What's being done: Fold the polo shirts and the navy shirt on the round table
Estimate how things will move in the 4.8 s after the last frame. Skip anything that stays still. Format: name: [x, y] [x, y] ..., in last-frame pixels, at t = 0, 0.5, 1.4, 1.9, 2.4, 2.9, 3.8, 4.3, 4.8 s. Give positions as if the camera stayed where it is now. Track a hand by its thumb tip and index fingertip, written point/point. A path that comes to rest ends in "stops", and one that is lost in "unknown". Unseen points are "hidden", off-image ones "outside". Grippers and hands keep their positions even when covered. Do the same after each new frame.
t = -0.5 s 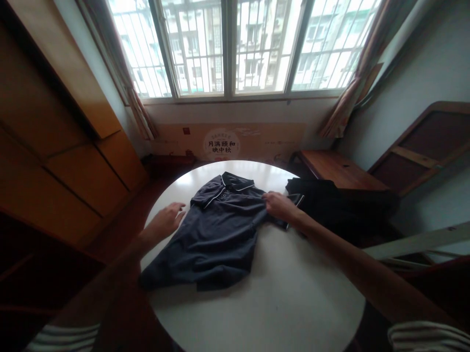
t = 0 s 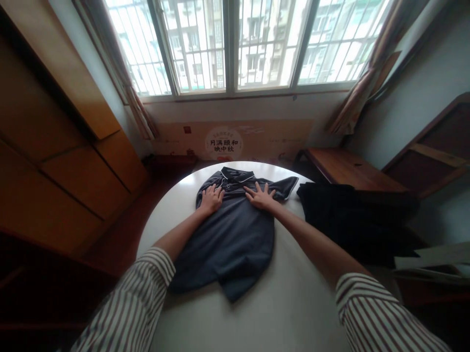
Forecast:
navy polo shirt with white trim: [231, 225] [232, 212] [243, 241] [243, 241] [243, 241] [245, 226] [244, 240] stops
left hand: [223, 193]/[222, 188] [192, 189]/[193, 185] unknown
right hand: [243, 198]/[244, 190] [238, 239]/[245, 238] [321, 325]/[301, 335] [233, 207]/[233, 198] [237, 206]/[237, 197] [300, 323]/[281, 312] [216, 252]/[211, 232] [258, 187]/[258, 189] unknown

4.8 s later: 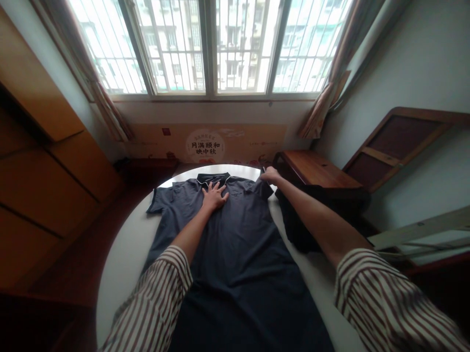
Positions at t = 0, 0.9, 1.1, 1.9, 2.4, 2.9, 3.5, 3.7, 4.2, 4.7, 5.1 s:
navy polo shirt with white trim: [226, 245] [227, 244] [226, 244] [220, 248] [220, 251] [222, 251] [221, 252] [221, 252] [219, 250] [218, 248] [237, 253]
left hand: [228, 194]/[225, 186] [222, 194]/[226, 187] [222, 195]/[226, 187] [157, 197]/[153, 195] [198, 201]/[197, 197] [195, 189]/[194, 185] [194, 183]/[196, 178] [171, 200]/[171, 195] [164, 202]/[166, 197] [183, 190]/[178, 186] [203, 165]/[202, 160]

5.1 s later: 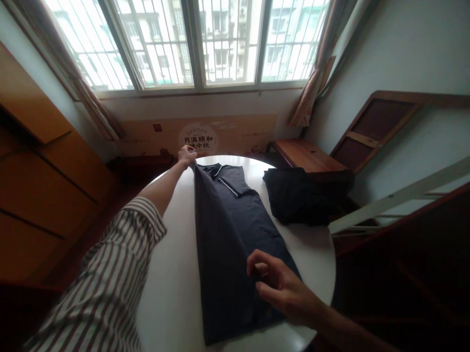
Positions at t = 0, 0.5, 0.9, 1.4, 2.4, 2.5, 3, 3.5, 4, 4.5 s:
navy polo shirt with white trim: [229, 230] [242, 225] [244, 223] [243, 222] [243, 222] [243, 222] [243, 222] [242, 218] [245, 244] [237, 208]
left hand: [195, 156]/[194, 151] [235, 161]/[236, 158] [247, 163]/[243, 160] [253, 187]/[251, 181] [222, 172]/[222, 168] [223, 172]/[224, 168] [224, 339]/[241, 312] [223, 308]/[234, 308] outside/[221, 345] [216, 175]/[214, 171]
right hand: [255, 289]/[251, 280] [293, 297]/[292, 297] [299, 304]/[295, 296] [253, 288]/[242, 253] [215, 285]/[204, 251] [218, 288]/[207, 253] [318, 322]/[290, 306] [318, 304]/[296, 295] [337, 329]/[319, 321] [253, 176]/[252, 177]

